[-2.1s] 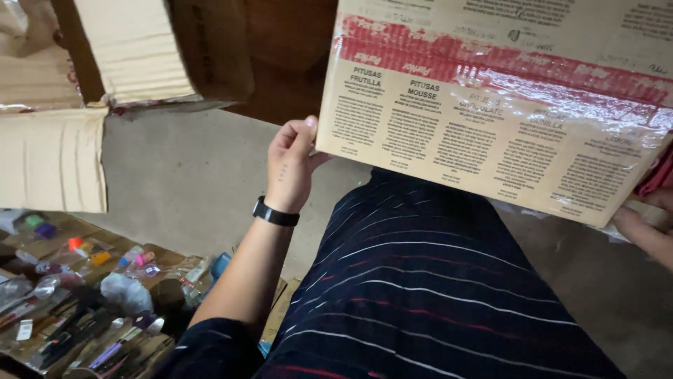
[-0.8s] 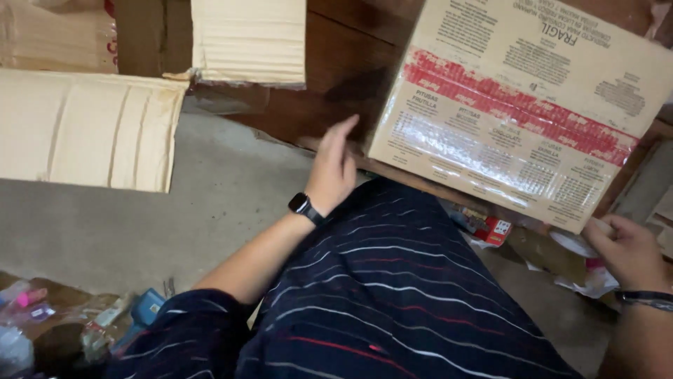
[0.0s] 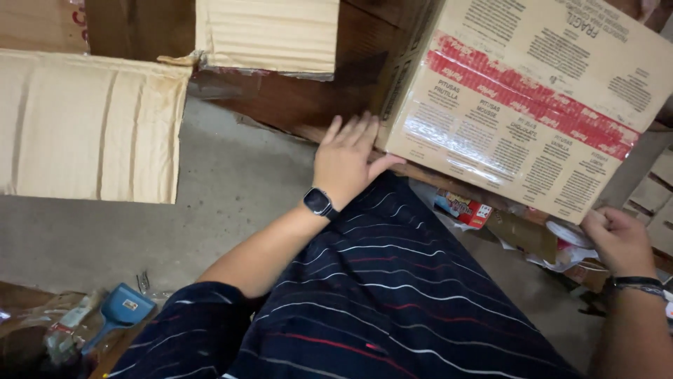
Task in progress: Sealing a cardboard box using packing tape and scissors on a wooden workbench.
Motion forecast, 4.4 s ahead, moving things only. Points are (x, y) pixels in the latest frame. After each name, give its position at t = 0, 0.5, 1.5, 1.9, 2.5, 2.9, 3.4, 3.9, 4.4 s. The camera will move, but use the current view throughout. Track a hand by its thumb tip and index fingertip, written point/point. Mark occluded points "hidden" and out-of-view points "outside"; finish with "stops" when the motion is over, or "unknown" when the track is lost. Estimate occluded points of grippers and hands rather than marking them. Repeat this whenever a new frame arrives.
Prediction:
roll of clear packing tape: (570, 233) (554, 219) (632, 227) (592, 213) (600, 215) (603, 216) (591, 212) stops
pink-handled scissors: hidden hidden (602, 204) (567, 187) (561, 183) (530, 186) (533, 229) (568, 259) (563, 247)
left hand: (405, 162)/(379, 114) (400, 155)/(377, 131) (664, 226)/(668, 204) (620, 223)/(611, 204) (623, 219)/(625, 219) (625, 223)/(626, 221) (612, 216)/(613, 215) stops
right hand: (583, 215)/(587, 227) (568, 206)/(568, 205) (583, 215)/(593, 201) (551, 201)/(558, 194) (550, 201)/(561, 186) (539, 197)/(536, 191) (532, 236)/(538, 228) (573, 275)/(549, 254) (573, 260)/(546, 240)

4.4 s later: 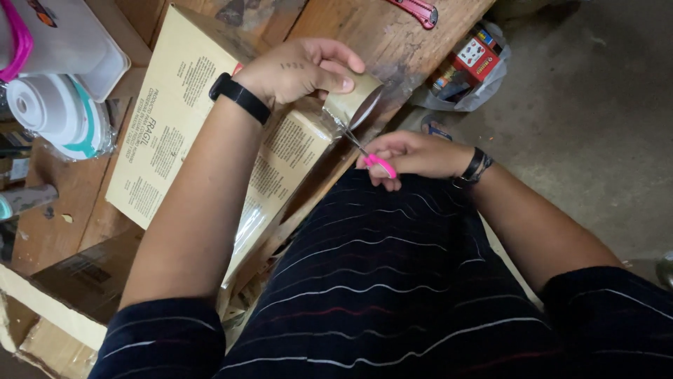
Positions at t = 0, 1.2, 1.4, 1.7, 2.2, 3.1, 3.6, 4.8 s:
roll of clear packing tape: (353, 101) (353, 78) (353, 65) (340, 39) (335, 33) (335, 33) (335, 33) hidden
pink-handled scissors: (369, 157) (403, 141) (408, 87) (402, 53) (386, 44) (388, 42) (388, 42) hidden
left hand: (354, 86)/(362, 71) (352, 71)/(354, 58) (349, 64)/(354, 53) (350, 57)/(346, 57) (247, 69)/(236, 38) (297, 125)/(252, 96) (295, 125)/(249, 98) (211, 280)/(210, 272)
right hand: (372, 168)/(357, 171) (407, 154)/(420, 144) (427, 100)/(423, 78) (413, 60)/(410, 50) (401, 55)/(394, 62) (330, 209)/(302, 108) (345, 192)/(326, 105) (359, 132)/(339, 115)

